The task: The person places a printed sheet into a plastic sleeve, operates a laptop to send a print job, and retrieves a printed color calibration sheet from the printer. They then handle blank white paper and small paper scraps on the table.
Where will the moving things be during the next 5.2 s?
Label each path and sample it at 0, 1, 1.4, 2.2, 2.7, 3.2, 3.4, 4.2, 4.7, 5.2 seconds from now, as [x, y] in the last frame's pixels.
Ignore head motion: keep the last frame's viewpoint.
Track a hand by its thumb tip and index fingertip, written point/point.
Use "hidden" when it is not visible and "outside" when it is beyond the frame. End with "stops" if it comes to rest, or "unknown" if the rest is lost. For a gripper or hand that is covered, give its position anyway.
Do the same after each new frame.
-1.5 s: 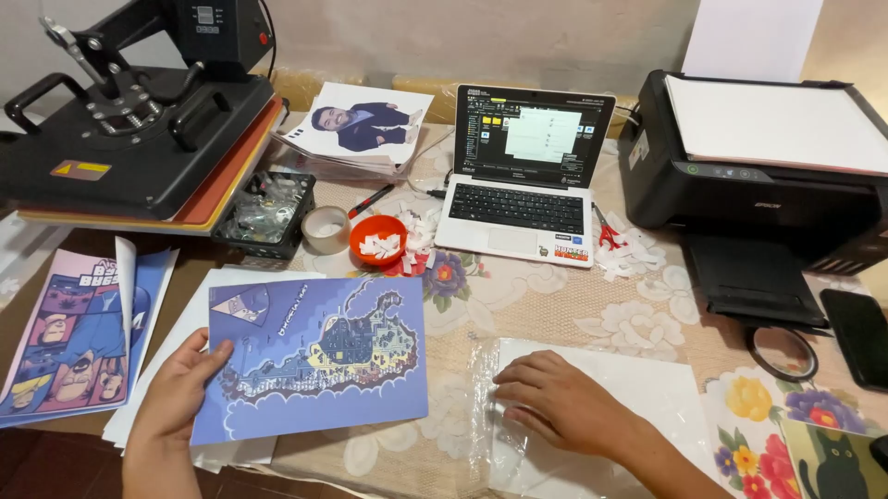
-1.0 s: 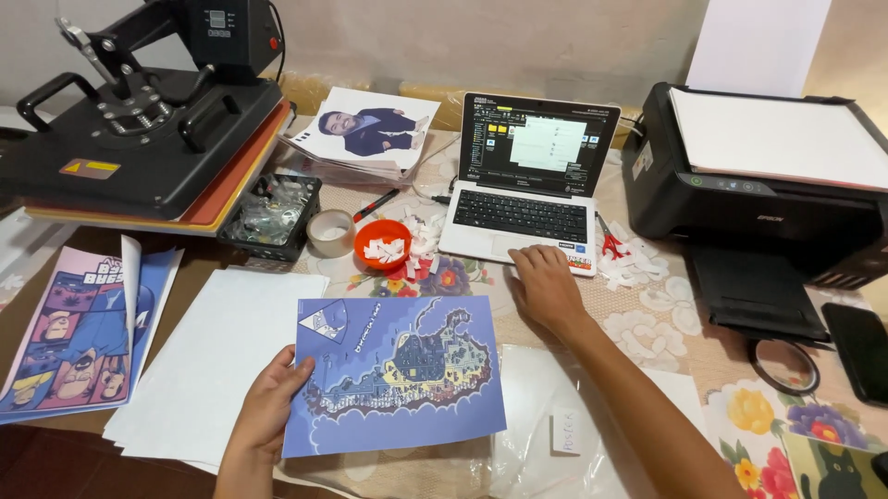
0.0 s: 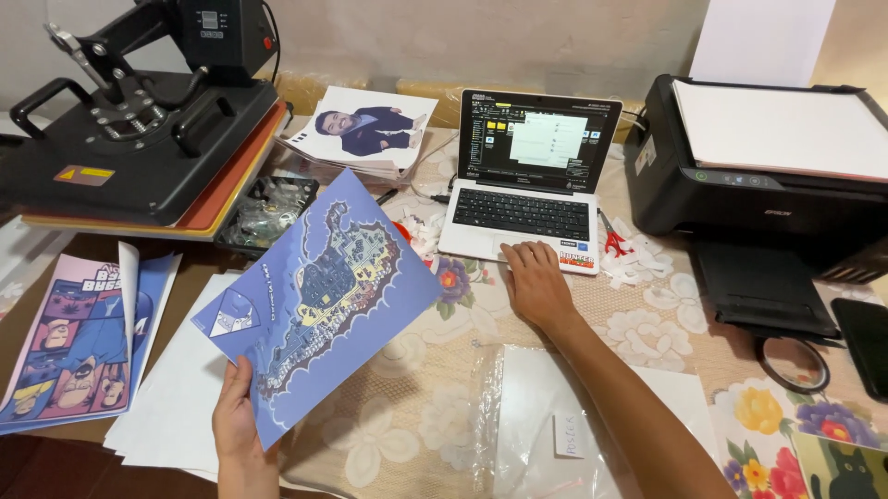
blue illustrated island print: [316, 298] [398, 348] [406, 352] [383, 367] [341, 368] [365, 388] [372, 399] [413, 384] [414, 393] [433, 402]
clear plastic sleeve with label: [591, 426] [591, 426] [591, 426] [591, 426] [596, 431] [595, 433] [595, 434] [599, 431] [606, 436] [612, 435]
left hand: [241, 358]/[251, 336] [303, 367]/[310, 348] [310, 367]/[320, 348] [291, 366]/[300, 345] [249, 362]/[263, 347] [288, 347]/[303, 333] [308, 344]/[328, 335] [350, 330]/[356, 317] [345, 354]/[353, 339] [355, 375]/[369, 364]
right hand: [503, 267]/[502, 247] [506, 272]/[507, 242] [503, 270]/[504, 242] [496, 269]/[497, 247] [503, 467]/[474, 443] [500, 496]/[514, 478] [495, 471]/[517, 464] outside/[503, 470] [490, 476]/[513, 486] [494, 481]/[509, 485]

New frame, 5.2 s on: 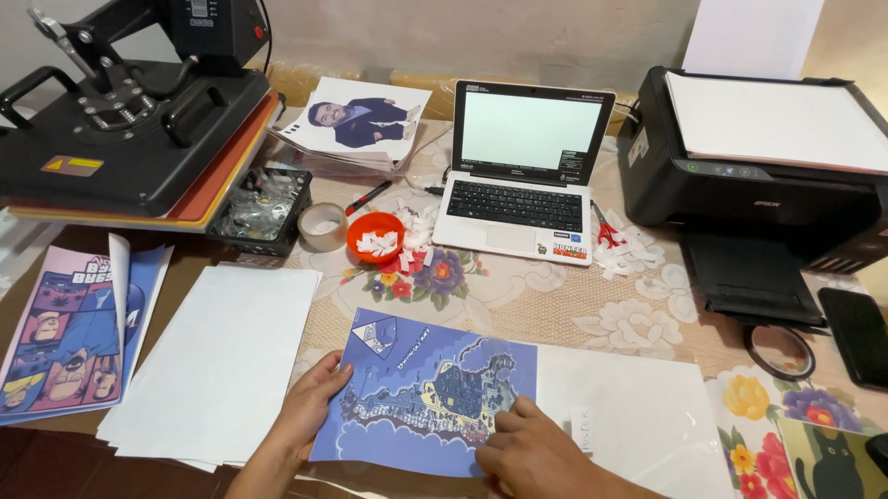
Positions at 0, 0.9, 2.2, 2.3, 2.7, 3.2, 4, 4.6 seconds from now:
blue illustrated island print: [430, 392] [505, 402] [602, 429] [601, 428] [592, 428] [678, 435] [683, 419] [683, 419]
clear plastic sleeve with label: [606, 423] [596, 425] [598, 429] [597, 428] [588, 428] [670, 435] [678, 418] [678, 418]
left hand: [352, 366]/[366, 355] [418, 381]/[431, 372] [490, 401]/[497, 399] [489, 395]/[494, 395] [483, 399]/[484, 377] [542, 415]/[541, 381] [504, 322]/[507, 312] [507, 332]/[507, 331]
right hand: [491, 468]/[506, 472] [451, 485]/[488, 464] [691, 449]/[738, 431] [693, 449]/[735, 431] [703, 448]/[722, 431] [793, 457]/[824, 438] [546, 277]/[533, 270] [505, 263]/[512, 231]

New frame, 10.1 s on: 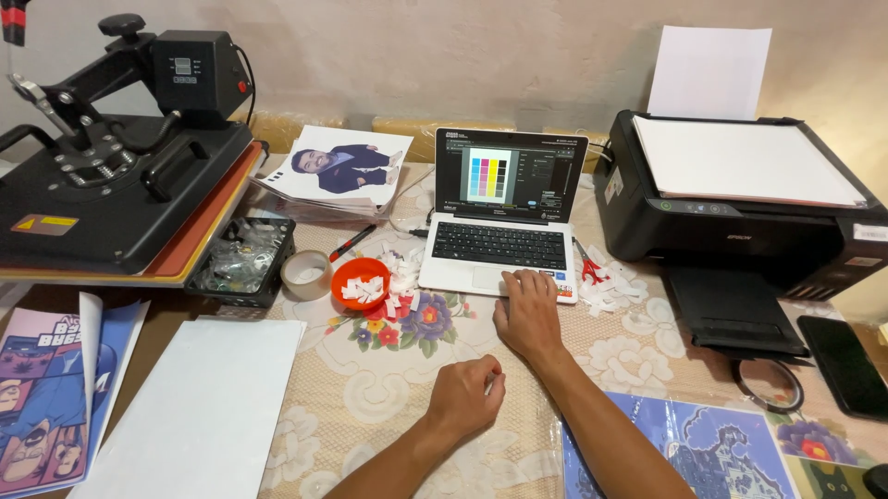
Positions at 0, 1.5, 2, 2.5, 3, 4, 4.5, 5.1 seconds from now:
right hand: [497, 301]/[503, 275] [496, 302]/[501, 273] [498, 301]/[503, 275] [496, 301]/[502, 276] [496, 302]/[500, 276] [495, 305]/[486, 291] stops

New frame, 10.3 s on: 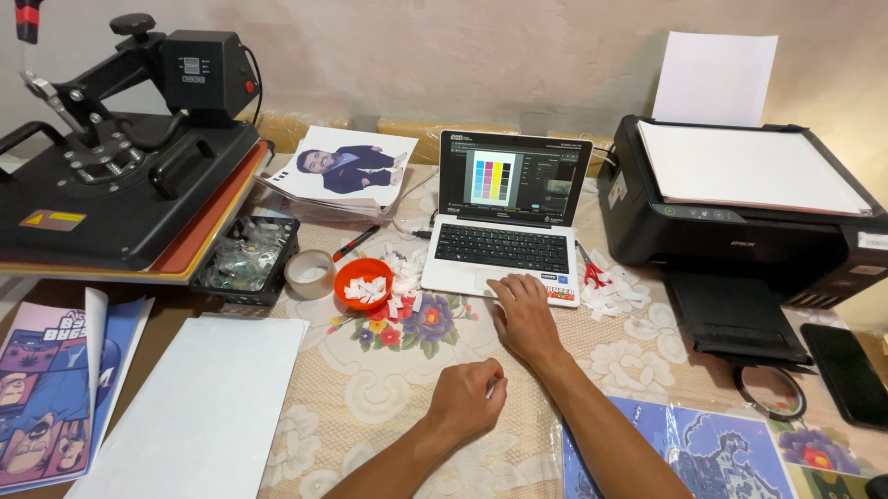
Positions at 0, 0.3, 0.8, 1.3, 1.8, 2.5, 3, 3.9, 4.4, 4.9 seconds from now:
right hand: [495, 304]/[488, 283] [497, 306]/[489, 282] [498, 305]/[500, 277] [494, 305]/[486, 281] [495, 305]/[491, 280] [494, 305]/[491, 280] [495, 305]/[490, 280] [495, 304]/[490, 282] [470, 305]/[470, 280] [580, 351]/[576, 316]

